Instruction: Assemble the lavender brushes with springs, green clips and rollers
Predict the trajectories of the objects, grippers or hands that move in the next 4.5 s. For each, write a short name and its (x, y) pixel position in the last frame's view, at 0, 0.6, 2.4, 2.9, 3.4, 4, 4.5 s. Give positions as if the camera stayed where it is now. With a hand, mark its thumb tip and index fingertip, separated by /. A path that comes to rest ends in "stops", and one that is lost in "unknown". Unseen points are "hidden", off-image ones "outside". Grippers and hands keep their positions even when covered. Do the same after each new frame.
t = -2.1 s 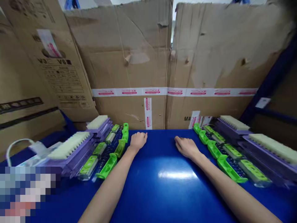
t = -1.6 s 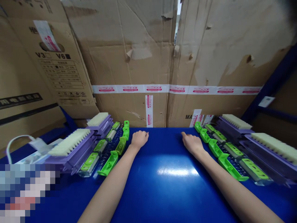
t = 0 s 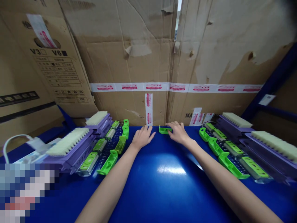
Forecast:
green plastic clip bracket: (164, 130) (156, 134) (152, 130) stops
lavender brush with white bristles: (236, 123) (236, 123) (225, 115) (176, 127) (168, 131) (164, 130) (165, 128)
left hand: (154, 132)/(151, 128) (160, 141)/(155, 134) (156, 134)/(152, 129) (156, 134)/(152, 129) (156, 134)/(152, 129) (156, 134)/(151, 130) (158, 134)/(151, 125)
right hand: (169, 130)/(165, 125) (164, 136)/(160, 131) (217, 115)/(229, 109) (174, 127)/(179, 117) (166, 127)/(172, 120) (164, 137)/(167, 125) (169, 134)/(173, 125)

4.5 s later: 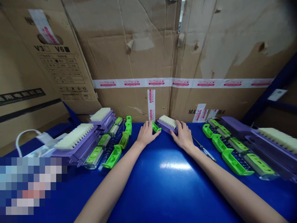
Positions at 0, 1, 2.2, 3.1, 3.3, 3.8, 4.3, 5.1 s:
green plastic clip bracket: (155, 127) (172, 132) (181, 130) (177, 131) (175, 131) (175, 127) (170, 129) (169, 128)
lavender brush with white bristles: (168, 125) (168, 122) (172, 132) (165, 130) (164, 128) (162, 128) (158, 129) (158, 129)
left hand: (160, 131)/(153, 121) (173, 142)/(167, 120) (164, 138)/(171, 131) (169, 139)/(164, 123) (168, 137)/(164, 119) (169, 135)/(163, 117) (164, 133)/(166, 122) (165, 133)/(167, 123)
right hand: (172, 130)/(176, 121) (169, 128)/(169, 128) (181, 123)/(178, 124) (178, 125)/(175, 126) (176, 125)/(173, 125) (174, 125)/(173, 120) (170, 130)/(171, 121) (169, 130)/(173, 119)

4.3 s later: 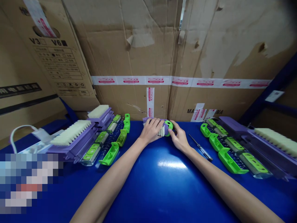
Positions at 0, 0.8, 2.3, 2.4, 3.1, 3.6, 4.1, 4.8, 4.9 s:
green plastic clip bracket: (168, 127) (167, 126) (160, 136) (159, 137) hidden hidden hidden hidden hidden
left hand: (162, 132)/(164, 121) (163, 131)/(165, 121) (169, 142)/(164, 124) (169, 142)/(162, 128) (158, 132)/(159, 123) stops
right hand: (169, 129)/(169, 120) (167, 128)/(172, 118) (173, 125)/(171, 120) (173, 126)/(170, 121) (172, 131)/(171, 123) (172, 132)/(170, 123) (172, 131)/(170, 122) (213, 109)/(218, 106) (214, 108)/(219, 106)

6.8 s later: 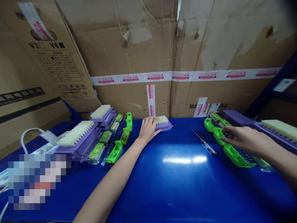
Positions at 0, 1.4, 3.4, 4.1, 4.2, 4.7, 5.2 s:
flat green slotted cover: (215, 116) (212, 115) (179, 120) stops
roller in clear housing: (214, 120) (212, 118) (179, 123) (179, 123) (179, 123) (179, 123) (177, 122)
metal coil spring: hidden hidden (207, 116) (208, 102) (201, 105) (182, 130) (182, 131)
left hand: (162, 130)/(158, 119) (161, 126)/(157, 118) (161, 126)/(157, 119) (161, 126)/(158, 119) (160, 125)/(158, 119) (157, 123)/(155, 116) (157, 123)/(155, 116)
right hand: (220, 137)/(222, 134) (212, 117)/(215, 115) (210, 119)/(210, 117) (208, 104)/(209, 102) (199, 108)/(198, 105) (182, 126)/(181, 122) (180, 121)/(179, 119)

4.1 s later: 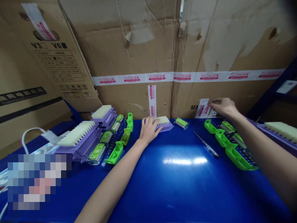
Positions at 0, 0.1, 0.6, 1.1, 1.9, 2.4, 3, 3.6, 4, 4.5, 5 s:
flat green slotted cover: (181, 122) (181, 122) (181, 122) (179, 121) (180, 120) (176, 122) (171, 134) (171, 135) (168, 133) (164, 129) (163, 126)
metal coil spring: (210, 103) (203, 107) (183, 132) (184, 132) (184, 132) hidden hidden hidden (181, 125) stops
left hand: (162, 127)/(159, 120) (162, 126)/(159, 119) (158, 124)/(156, 117) (159, 124)/(157, 117) (159, 124)/(157, 118) (160, 125)/(156, 117) (160, 125)/(157, 117) (171, 137)/(171, 135) (169, 135)/(168, 131) (166, 130)/(164, 127) (163, 127)/(162, 124)
right hand: (210, 105)/(211, 104) (201, 109)/(200, 107) (183, 127)/(182, 123) (181, 122)/(180, 120) (183, 120)/(179, 117) (179, 122)/(175, 118) (171, 132)/(168, 127) (185, 138)/(186, 131) (177, 125)/(176, 122) (178, 125)/(178, 123) (172, 123)/(178, 125)

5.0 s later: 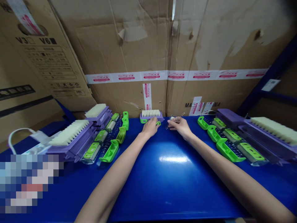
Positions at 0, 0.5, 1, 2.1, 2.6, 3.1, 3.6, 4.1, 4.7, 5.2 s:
metal coil spring: (175, 121) (174, 120) (174, 122) (174, 122) (174, 123) (172, 126) (172, 125) (170, 126) (172, 125) (170, 123)
left hand: (158, 125)/(158, 122) (162, 121)/(164, 123) (164, 123)/(163, 124) (162, 126)/(161, 115) (161, 124)/(162, 117) (162, 125)/(164, 118) (162, 126)/(164, 118) stops
right hand: (167, 120)/(172, 122) (166, 117)/(170, 119) (165, 122)/(168, 120) (163, 125)/(164, 121) (163, 125)/(164, 121) (163, 126)/(162, 122) stops

